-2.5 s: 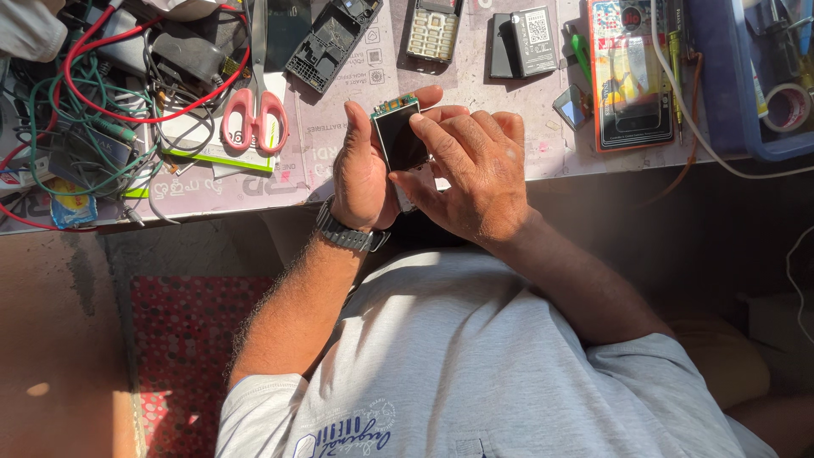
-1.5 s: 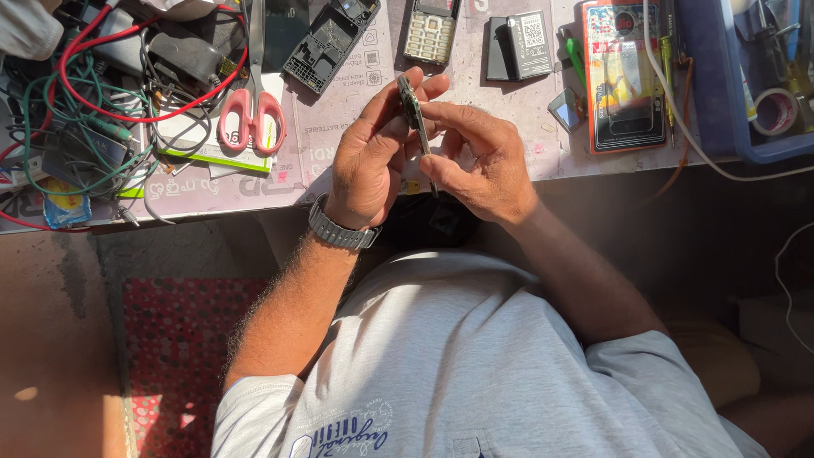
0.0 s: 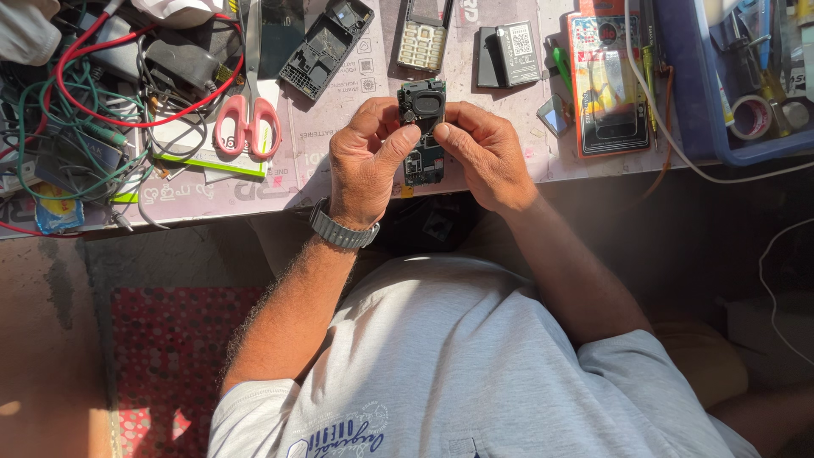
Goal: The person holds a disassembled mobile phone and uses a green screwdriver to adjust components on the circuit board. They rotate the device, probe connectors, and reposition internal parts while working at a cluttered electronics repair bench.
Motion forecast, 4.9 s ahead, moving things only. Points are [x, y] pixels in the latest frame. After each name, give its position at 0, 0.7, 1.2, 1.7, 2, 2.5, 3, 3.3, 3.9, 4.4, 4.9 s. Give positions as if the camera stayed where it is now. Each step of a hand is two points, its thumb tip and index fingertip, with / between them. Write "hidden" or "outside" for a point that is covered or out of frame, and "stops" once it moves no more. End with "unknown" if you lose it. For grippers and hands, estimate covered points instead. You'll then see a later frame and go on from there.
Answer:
phone circuit board with screen: [422, 132] [422, 132] [423, 133] [421, 133] [412, 139] [411, 141] [413, 141] [414, 146] [426, 134] [409, 141] [421, 149]
green screwdriver: [650, 85] [650, 85] [650, 85] [650, 85] [650, 85] [650, 85] [650, 85] [650, 66] [640, 55] [637, 86] [523, 78]
left hand: [416, 134]/[413, 109] [417, 133]/[413, 112] [420, 135]/[415, 112] [419, 131]/[415, 105] [407, 125]/[407, 109] [407, 127]/[403, 111] [408, 131]/[403, 109] [412, 132]/[407, 114] [420, 121]/[422, 99] [418, 116]/[436, 94] [424, 128]/[440, 82]
right hand: [441, 130]/[424, 115] [441, 130]/[424, 115] [443, 129]/[426, 114] [436, 136]/[422, 106] [576, 66]/[587, 44] [705, 99]/[716, 94] [638, 126]/[654, 109] [638, 94]/[645, 75] [649, 89]/[656, 74] [609, 101]/[624, 101] [502, 93]/[569, 34]

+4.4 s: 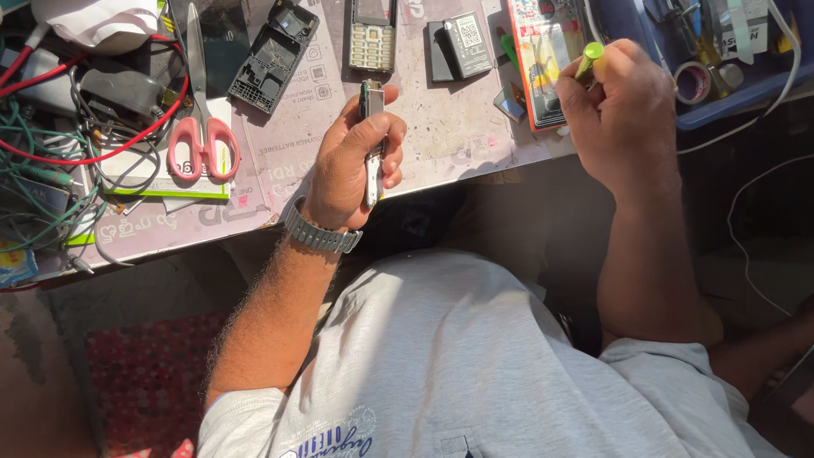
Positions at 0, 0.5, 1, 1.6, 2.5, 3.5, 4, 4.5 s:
phone circuit board with screen: [373, 144] [386, 150] stops
green screwdriver: [585, 66] [474, 70] [468, 74] [463, 78] [443, 86] stops
left hand: [378, 118]/[394, 94] [385, 130]/[395, 82] [398, 134]/[402, 96] [399, 134]/[405, 102] [394, 134]/[402, 101] stops
right hand: [561, 83]/[575, 82] [456, 87]/[512, 23] [454, 89]/[521, 44] [448, 93]/[508, 51] [430, 92]/[456, 62] [425, 104]/[436, 75] stops

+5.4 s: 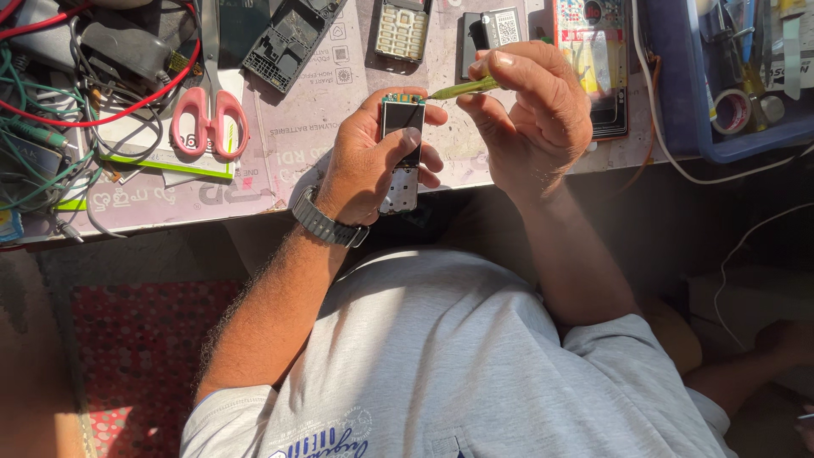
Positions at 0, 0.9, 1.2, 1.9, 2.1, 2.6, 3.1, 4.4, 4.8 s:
green screwdriver: [483, 85] [495, 105] [470, 105] [463, 86] [456, 93] [447, 97] [470, 79] [464, 104] [461, 104]
right hand: [461, 94]/[497, 59] [453, 99]/[459, 89] [429, 102]/[437, 92] [436, 101]/[434, 91] [440, 106]/[440, 97] [434, 99]/[435, 91] [454, 90]/[459, 98] [461, 107]/[494, 78] [457, 109]/[490, 80]

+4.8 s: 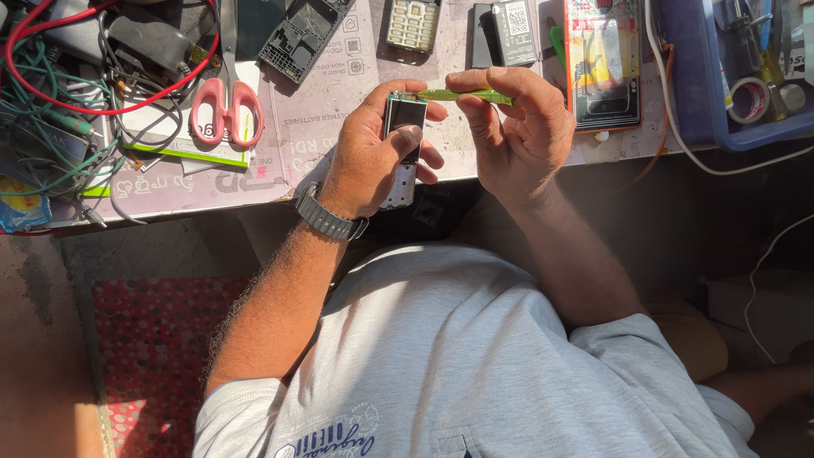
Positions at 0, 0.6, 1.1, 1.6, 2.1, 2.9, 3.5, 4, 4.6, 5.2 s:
right hand: [465, 100]/[496, 70] [455, 99]/[477, 72] [459, 101]/[481, 66] [453, 102]/[476, 68] [448, 103]/[466, 78] [452, 93]/[473, 62] [446, 105]/[470, 71] [446, 108]/[472, 76] [450, 94]/[473, 61] [460, 95]/[484, 51]

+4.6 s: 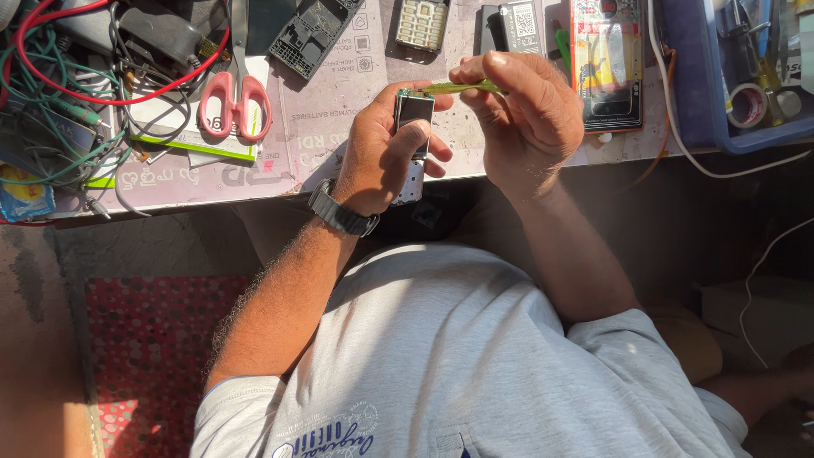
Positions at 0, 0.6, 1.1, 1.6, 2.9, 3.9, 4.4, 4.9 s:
phone circuit board with screen: [412, 145] [414, 146] [416, 145] [410, 142] [441, 135] [447, 140] stops
green screwdriver: [471, 87] [470, 84] [476, 81] [502, 96] [495, 130] [505, 146] stops
left hand: [423, 118]/[432, 88] [423, 126]/[434, 90] [426, 122]/[436, 88] [424, 121]/[430, 79] [421, 112]/[421, 76] [429, 142]/[425, 87] stops
right hand: [461, 91]/[486, 57] [471, 92]/[498, 48] [474, 91]/[506, 52] [455, 98]/[472, 78] [447, 154]/[436, 100] [449, 177]/[446, 100] stops

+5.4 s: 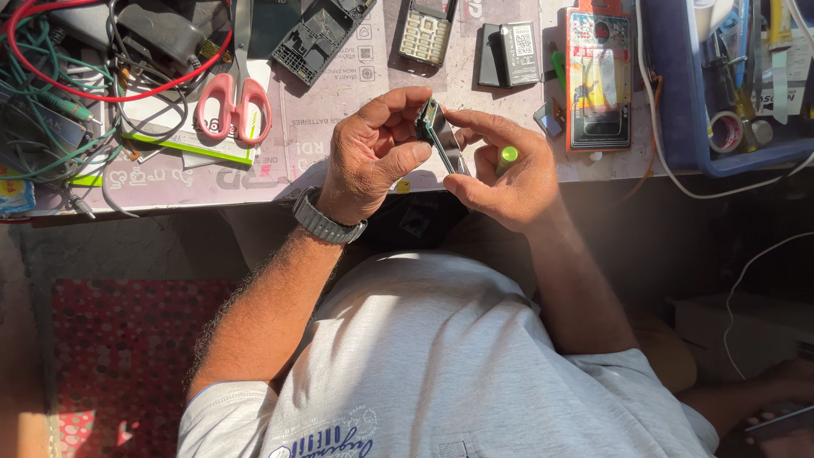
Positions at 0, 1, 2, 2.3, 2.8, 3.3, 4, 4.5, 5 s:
phone circuit board with screen: [446, 149] [450, 154] [447, 155] [447, 155] [448, 156] [446, 151] [431, 151] [413, 129] [403, 136]
green screwdriver: [505, 160] [507, 165] [509, 163] [510, 161] [512, 162] [504, 161] [484, 158] [482, 151] [532, 116]
left hand: [426, 152]/[426, 94] [426, 167]/[429, 103] [428, 165]/[425, 108] [428, 165]/[425, 111] [430, 167]/[426, 112] [418, 166]/[429, 111] [420, 121]/[416, 102] [429, 99]/[417, 75] [421, 132]/[424, 95]
right hand: [451, 188]/[451, 112] [448, 189]/[456, 124] [451, 190]/[454, 134] [453, 190]/[453, 136] [456, 189]/[452, 137] [447, 188]/[453, 127] [436, 165]/[424, 139] [442, 144]/[429, 128] [578, 94]/[525, 109]

